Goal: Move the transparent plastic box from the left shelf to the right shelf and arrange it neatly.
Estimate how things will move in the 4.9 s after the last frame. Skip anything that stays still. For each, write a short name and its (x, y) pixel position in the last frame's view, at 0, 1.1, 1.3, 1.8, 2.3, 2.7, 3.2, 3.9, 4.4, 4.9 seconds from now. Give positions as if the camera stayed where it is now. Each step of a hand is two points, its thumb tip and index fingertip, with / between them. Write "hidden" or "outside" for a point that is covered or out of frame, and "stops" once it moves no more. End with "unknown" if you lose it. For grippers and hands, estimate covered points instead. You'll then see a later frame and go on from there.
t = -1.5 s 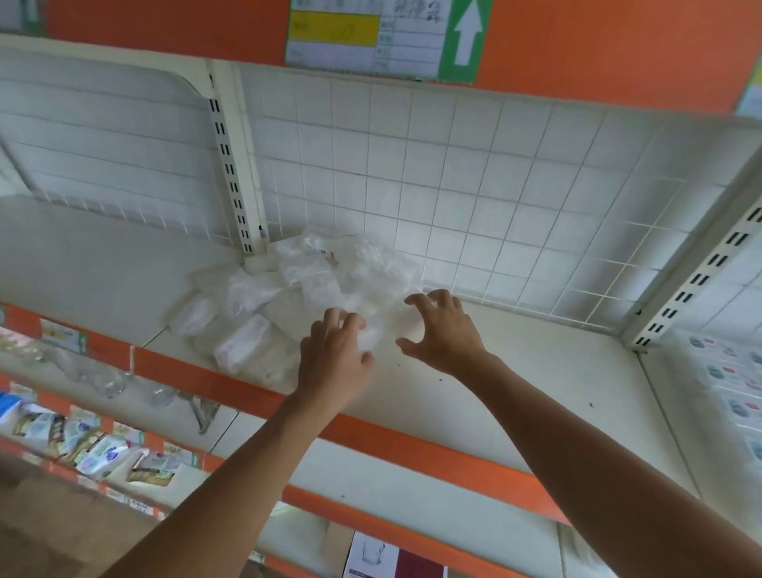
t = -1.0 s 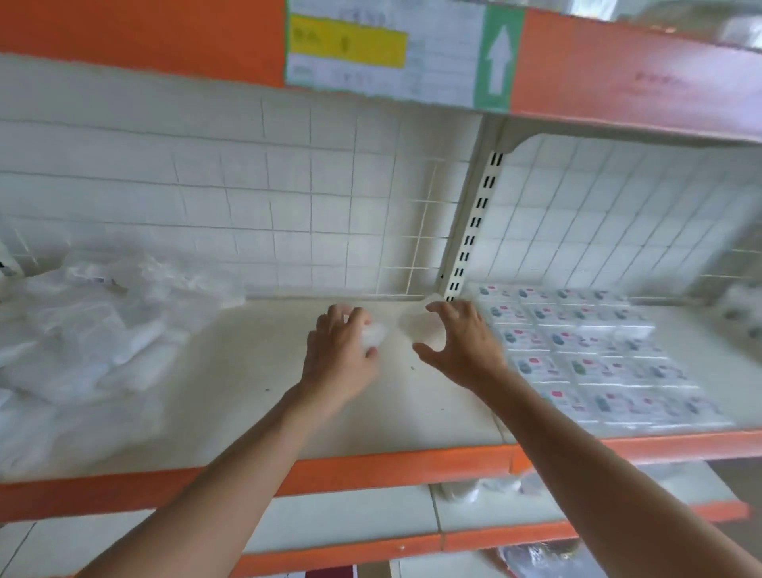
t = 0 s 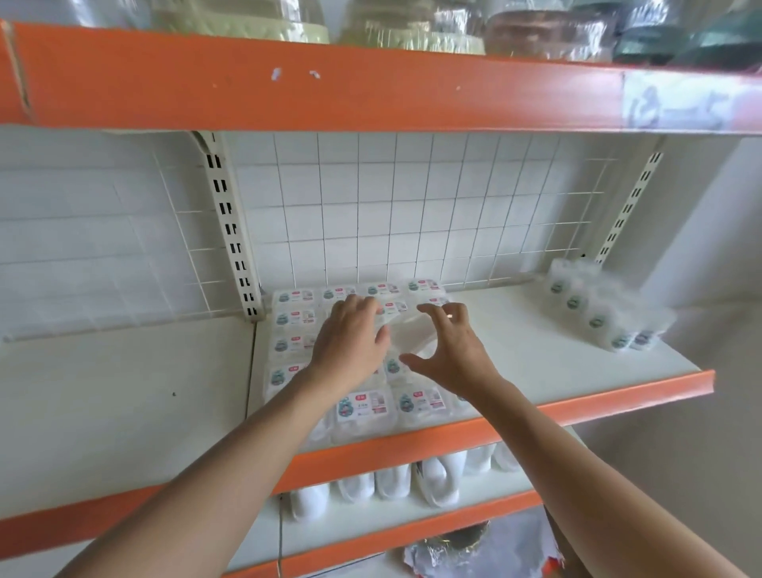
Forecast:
transparent plastic box with label: hidden hidden hidden hidden hidden hidden hidden (358, 332) (403, 307) (431, 301)
transparent plastic box with label: (413, 334) (420, 307) (417, 308) (411, 305) (414, 301) (409, 323) (399, 331) stops
left hand: (385, 319)/(379, 304) (422, 328)/(405, 282) (421, 319)/(402, 284) (399, 302)/(388, 286) (407, 307)/(389, 286) (377, 304)/(388, 305) (363, 324)/(386, 317) (364, 354)/(358, 306) (412, 324)/(406, 272) (429, 316)/(417, 272)
right hand: (402, 360)/(421, 307) (425, 332)/(424, 286) (424, 332)/(421, 288) (420, 315)/(418, 285) (401, 322)/(407, 285) (416, 340)/(400, 313) (406, 344)/(393, 322) (393, 331)/(371, 315) (414, 333)/(411, 295) (435, 325)/(433, 279)

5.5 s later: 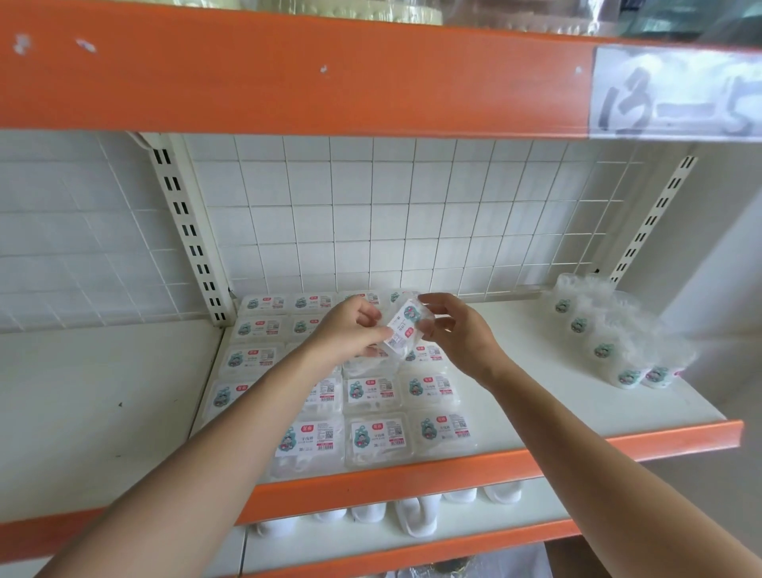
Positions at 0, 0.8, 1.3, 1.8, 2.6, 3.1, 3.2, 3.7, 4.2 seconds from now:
transparent plastic box with label: (404, 325) (422, 331) (426, 344) (420, 346) (427, 345) (427, 345) (427, 345) (427, 345) hidden
left hand: (390, 332)/(381, 320) (403, 333)/(395, 320) (374, 355)/(391, 347) (378, 356)/(384, 344) (381, 358)/(375, 329) (326, 366)/(298, 329) (297, 379)/(266, 342) (1, 464)/outside outside
right hand: (418, 322)/(418, 302) (411, 355)/(421, 312) (431, 362)/(418, 335) (420, 364)/(409, 341) (418, 359)/(411, 331) (356, 362)/(350, 319) (328, 370)/(322, 324) (62, 434)/(83, 369) outside

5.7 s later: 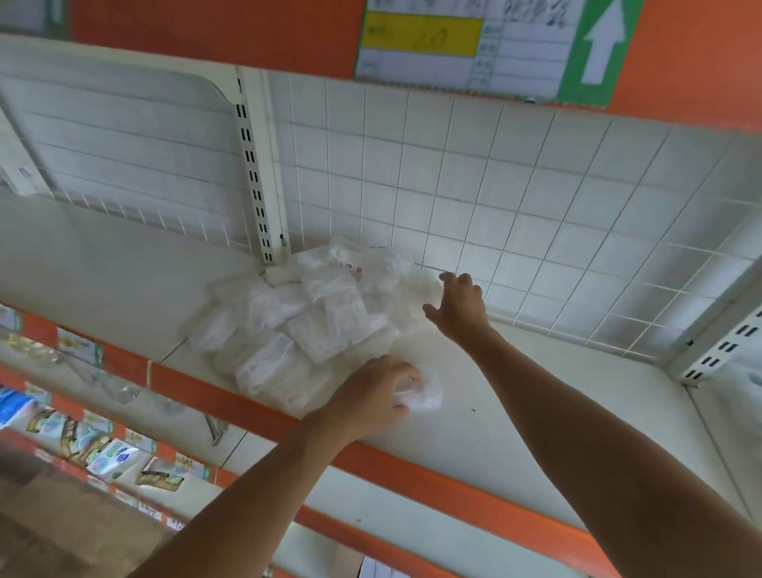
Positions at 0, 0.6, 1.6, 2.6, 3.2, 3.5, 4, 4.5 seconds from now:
transparent plastic box with label: (417, 391) (445, 389) outside outside outside outside outside outside
small clear round container: (425, 290) (486, 327) outside outside outside stops
left hand: (405, 405)/(418, 375) (436, 399)/(443, 359) outside outside outside outside outside outside
right hand: (426, 307)/(444, 279) (484, 348)/(504, 312) outside outside outside outside outside outside

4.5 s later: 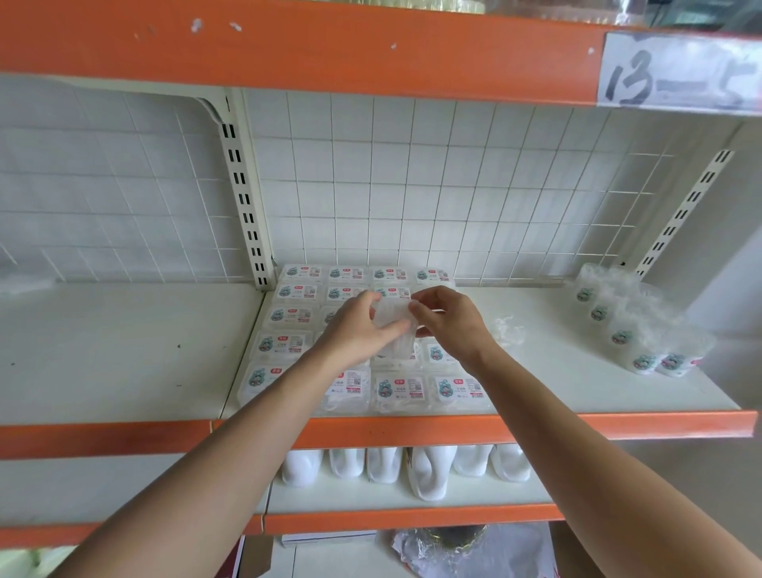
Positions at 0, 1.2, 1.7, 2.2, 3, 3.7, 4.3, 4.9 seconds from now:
transparent plastic box with label: (394, 324) (402, 321) (386, 326) (395, 328) (397, 347) (413, 345) stops
small clear round container: (507, 333) (507, 333) (507, 333) (507, 333) (507, 333) (507, 333) (547, 349) (578, 327)
left hand: (407, 318)/(381, 290) (395, 313)/(387, 295) (391, 321)/(382, 307) (375, 309)/(367, 302) (364, 349)/(374, 338) (413, 336)/(412, 320) (529, 343)/(520, 321) (570, 354)/(557, 323)
right hand: (411, 304)/(412, 303) (414, 343)/(412, 298) (409, 318)/(404, 298) (388, 351)/(392, 313) (399, 367)/(392, 341) (433, 350)/(437, 324) (531, 327)/(529, 324) (577, 295)/(571, 302)

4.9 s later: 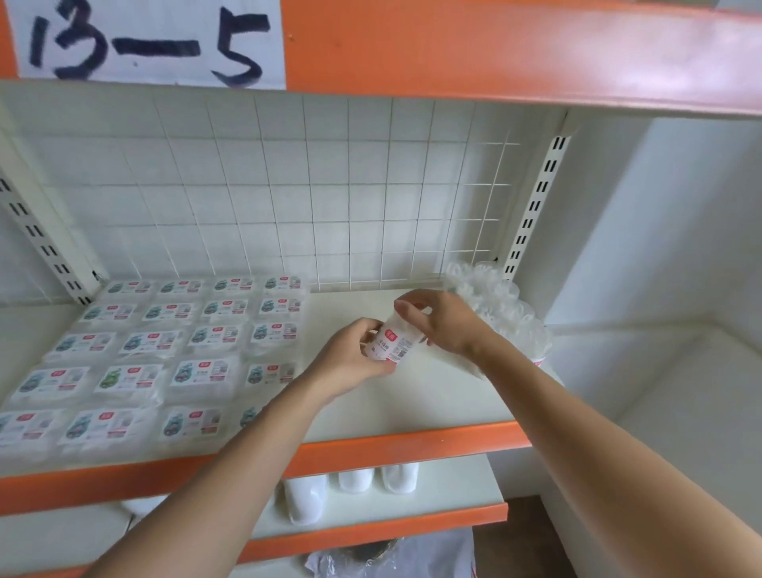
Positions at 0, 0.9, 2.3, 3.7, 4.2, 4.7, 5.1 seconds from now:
small clear round container: (394, 337) (432, 294) (435, 282) hidden (431, 283) stops
left hand: (394, 366)/(387, 332) (432, 319)/(419, 293) (429, 296)/(430, 265) (359, 306)/(347, 264) (148, 415)/(112, 358) outside outside
right hand: (395, 301)/(394, 309) (432, 278)/(431, 272) (459, 266)/(448, 261) (388, 316)/(395, 271) (208, 396)/(222, 331) outside outside

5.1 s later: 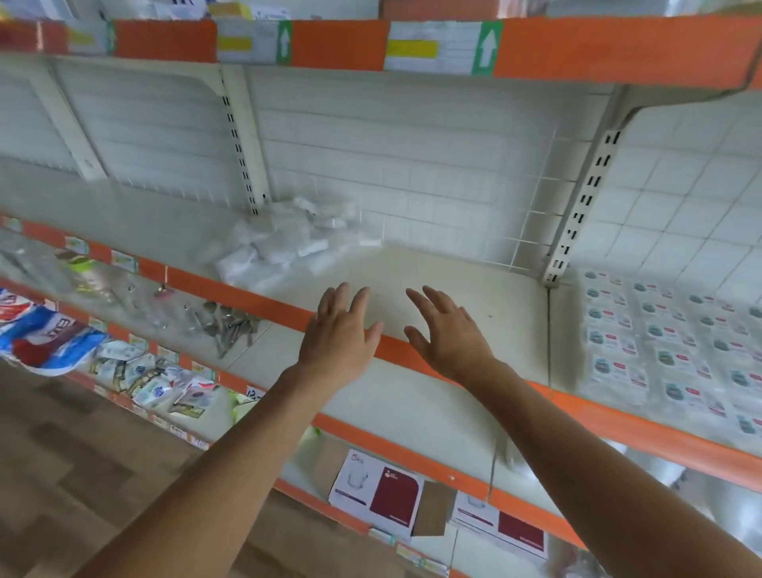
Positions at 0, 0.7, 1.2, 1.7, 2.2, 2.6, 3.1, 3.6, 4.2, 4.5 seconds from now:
transparent plastic box with label: hidden hidden (326, 271) (359, 286) (415, 303) (517, 312) (644, 327) (697, 366) (652, 349) (652, 349)
transparent plastic box with label: hidden hidden (351, 246) (390, 281) (453, 296) (587, 312) (726, 352) outside outside outside
left hand: (377, 318)/(362, 282) (321, 272)/(318, 247) (317, 274)/(319, 266) (343, 290)/(346, 275) (405, 309)/(405, 289) (515, 321)/(509, 297) (649, 336)/(645, 302) (703, 378)/(703, 344) outside outside
right hand: (408, 325)/(412, 286) (332, 255)/(337, 228) (339, 255)/(351, 242) (381, 286)/(397, 272) (444, 303)/(464, 288) (581, 324)/(601, 299) (723, 366)/(742, 341) outside outside outside

